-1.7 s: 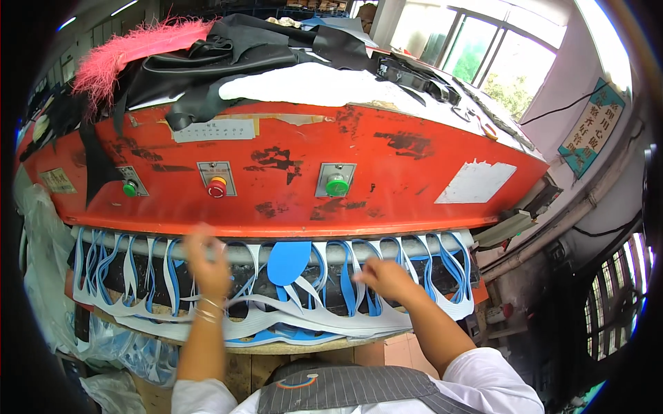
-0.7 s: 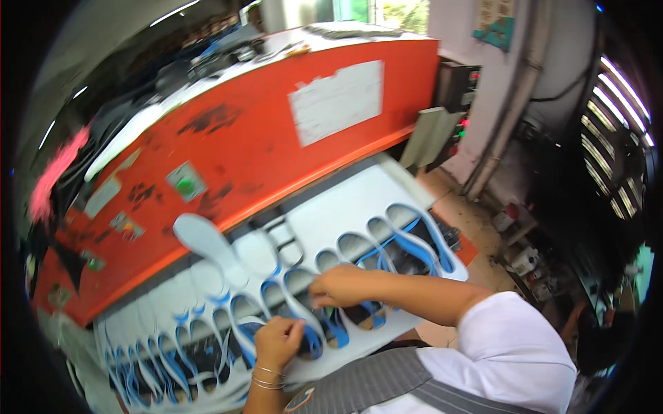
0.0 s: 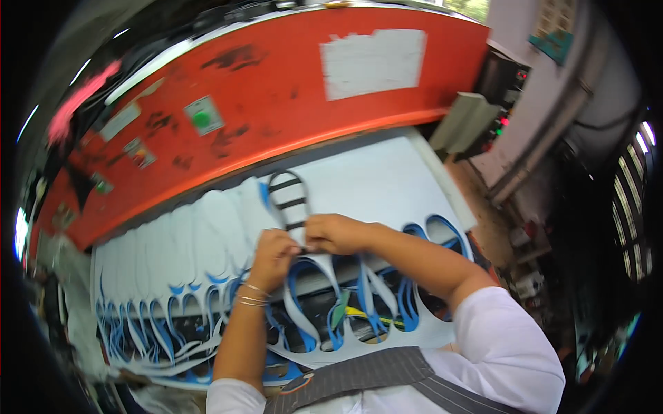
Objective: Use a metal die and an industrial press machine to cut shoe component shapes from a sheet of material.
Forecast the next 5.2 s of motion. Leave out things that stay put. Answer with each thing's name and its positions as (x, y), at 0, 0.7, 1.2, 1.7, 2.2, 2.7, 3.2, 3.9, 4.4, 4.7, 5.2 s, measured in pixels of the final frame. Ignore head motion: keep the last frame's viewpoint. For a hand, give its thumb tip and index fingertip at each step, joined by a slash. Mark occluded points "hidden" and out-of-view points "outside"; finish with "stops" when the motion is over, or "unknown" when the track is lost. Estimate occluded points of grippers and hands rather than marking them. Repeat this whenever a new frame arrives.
white and blue material sheet: (280, 269) (280, 269) (280, 269) (280, 269) (248, 298) (232, 333) (275, 328) (278, 265) (178, 289) stops
sole-shaped metal die: (291, 207) (305, 221) (350, 200) (339, 210) (329, 228) hidden hidden (341, 203) (346, 161) (348, 215) (284, 401)
left hand: (297, 254)/(295, 251) (325, 264)/(310, 248) (317, 222)/(313, 204) (320, 239)/(319, 220) (243, 230)/(238, 215) (95, 277)/(86, 267) (328, 361)/(324, 354) (357, 322)/(348, 321) (357, 264)/(346, 244) (365, 269)/(302, 247) outside/(245, 408)
right hand: (311, 253)/(311, 248) (310, 229)/(299, 226) (336, 181)/(345, 178) (360, 264)/(357, 225) (341, 263)/(341, 209) (198, 225)/(208, 207) (343, 370)/(353, 337) (364, 253)/(359, 238) (363, 164)/(365, 167) (402, 195)/(402, 204) (334, 394)/(295, 368)

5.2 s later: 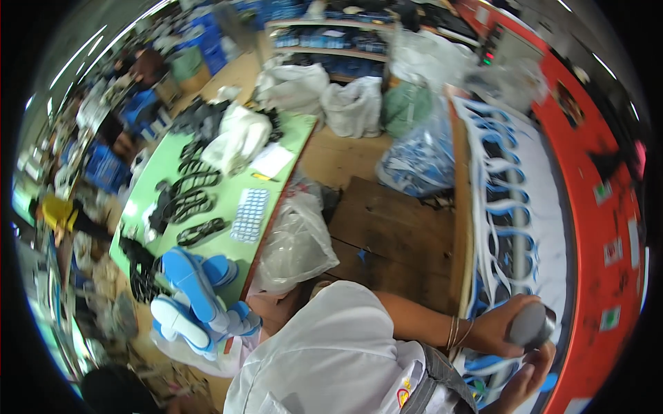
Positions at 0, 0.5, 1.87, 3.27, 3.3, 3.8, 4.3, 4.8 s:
sole-shaped metal die: (530, 329) (354, 212) hidden hidden hidden hidden hidden hidden
stack of white and blue insoles: hidden hidden (224, 249) (549, 330) (548, 330) (571, 305) (547, 339) (544, 338)
left hand: (516, 349)/(536, 295) (349, 219)/(347, 181) (228, 252)/(231, 254) (542, 341)/(541, 340) (541, 339)/(540, 338) (578, 308)/(575, 310) (558, 342)/(559, 337) (553, 338)/(555, 329)
right hand: (530, 367)/(544, 345) (338, 259)/(348, 238) (246, 238)/(246, 238) (546, 353)/(544, 347) (549, 358)/(546, 349) (549, 321)/(543, 333) (545, 350)/(549, 341) (548, 356)/(554, 343)

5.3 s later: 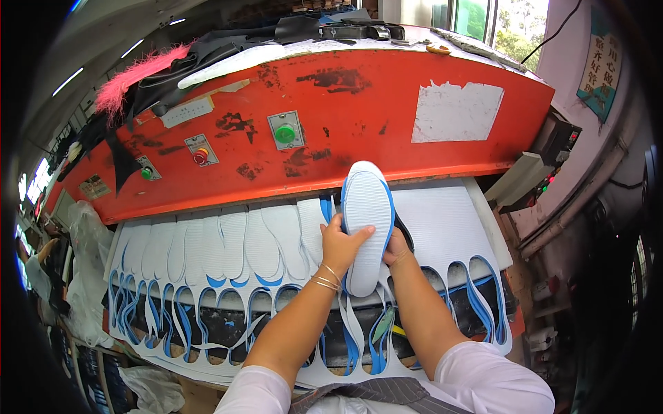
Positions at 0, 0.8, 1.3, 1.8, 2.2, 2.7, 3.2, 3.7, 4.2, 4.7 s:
stack of white and blue insoles: (367, 226) (299, 233) (263, 256) (214, 251) (284, 233) (168, 213) (230, 243) (155, 271) (151, 239) (230, 239)
left hand: (371, 232)/(353, 214) (308, 237)/(321, 231) (269, 274)/(276, 269) (197, 223)/(213, 220) (276, 215)/(282, 207) (174, 237)/(148, 192) (233, 248)/(254, 245) (149, 273)/(150, 257) (146, 232)/(161, 225) (220, 226)/(234, 222)
right hand: (379, 220)/(363, 217) (328, 213)/(329, 227) (314, 216)/(330, 203) (291, 227)/(304, 223) (302, 224)/(294, 220) (288, 218)/(306, 209) (278, 220)/(260, 232) (265, 221)/(285, 215) (237, 233)/(243, 226) (263, 217)/(246, 218)

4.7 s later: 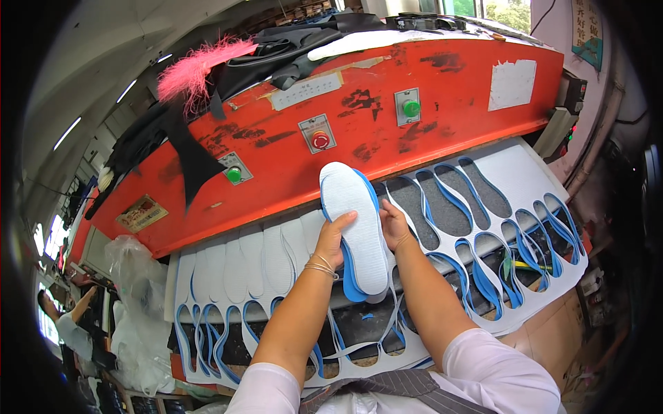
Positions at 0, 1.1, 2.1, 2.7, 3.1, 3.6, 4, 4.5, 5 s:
stack of white and blue insoles: (354, 230) (247, 241) (250, 298) (253, 259) (260, 254) (230, 296) (236, 265) (173, 281) (234, 277)
left hand: (354, 214)/(360, 209) (242, 268)/(222, 226) (247, 314)/(251, 284) (237, 248)/(254, 238) (252, 264)/(264, 243) (225, 322)/(228, 280) (234, 280)/(254, 262) (168, 318)/(177, 279) (224, 269)/(240, 252)
right hand: (383, 200)/(360, 207) (349, 215)/(366, 202) (309, 226)/(328, 213) (299, 241)/(298, 230) (327, 223)/(312, 234) (281, 248)/(299, 250) (277, 232)/(278, 235) (253, 241)/(272, 244) (267, 256)/(265, 252)

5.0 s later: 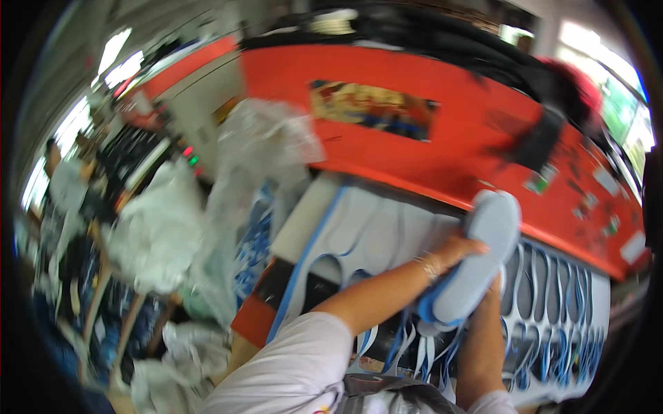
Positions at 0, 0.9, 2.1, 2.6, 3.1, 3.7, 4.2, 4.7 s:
stack of white and blue insoles: (473, 259) outside outside outside hidden outside hidden hidden
left hand: (485, 249)/(487, 235) outside/(353, 407) outside unknown
right hand: (478, 247)/(469, 239) (506, 227)/(488, 224) outside outside outside outside unknown

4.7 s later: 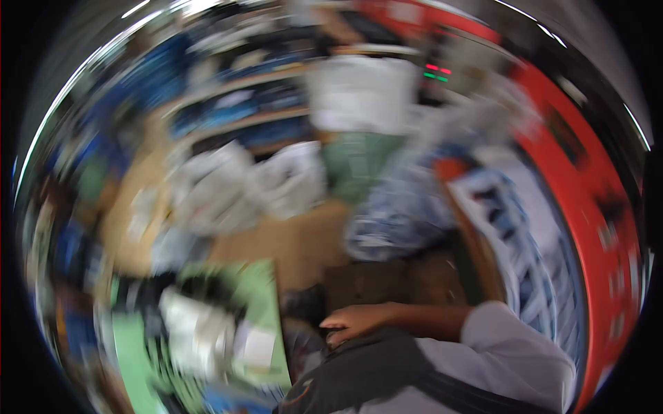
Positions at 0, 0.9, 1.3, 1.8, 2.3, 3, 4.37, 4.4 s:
stack of white and blue insoles: hidden (553, 221) (561, 217) (551, 173) (545, 210) (518, 157) (543, 173) (543, 171)
left hand: (223, 348)/(210, 345) (550, 202)/(559, 204) (556, 217)/(556, 219) (563, 161)/(563, 164) (564, 194)/(561, 197) (520, 156)/(525, 153) (534, 175)/(532, 175) (535, 174)/(532, 175)
right hand: (332, 344)/(322, 327) (568, 236)/(557, 225) (568, 235)/(564, 236) (548, 201)/(545, 204) (556, 215)/(550, 211) (545, 196)/(549, 212) (555, 188)/(553, 199) (553, 188)/(558, 203)

